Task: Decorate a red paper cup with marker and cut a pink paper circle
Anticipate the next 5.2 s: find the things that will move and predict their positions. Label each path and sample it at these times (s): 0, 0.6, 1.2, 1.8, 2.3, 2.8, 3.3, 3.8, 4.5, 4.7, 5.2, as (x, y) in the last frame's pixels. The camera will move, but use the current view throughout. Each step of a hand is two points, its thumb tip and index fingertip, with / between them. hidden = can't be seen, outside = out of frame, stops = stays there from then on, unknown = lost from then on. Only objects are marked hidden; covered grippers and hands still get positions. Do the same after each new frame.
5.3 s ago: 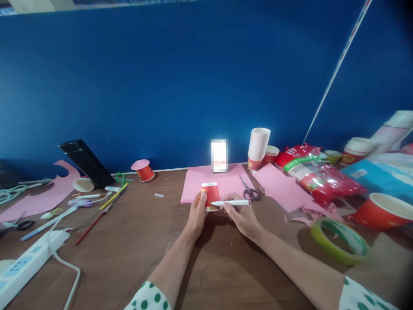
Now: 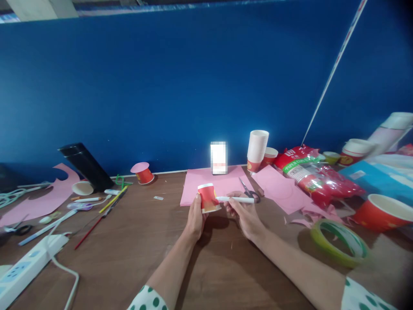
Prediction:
white marker pen: (235, 199) (231, 215) (229, 217) (236, 205) stops
right hand: (229, 197)/(228, 198) (226, 212)/(220, 206) (225, 215)/(218, 210) (229, 201)/(228, 204) stops

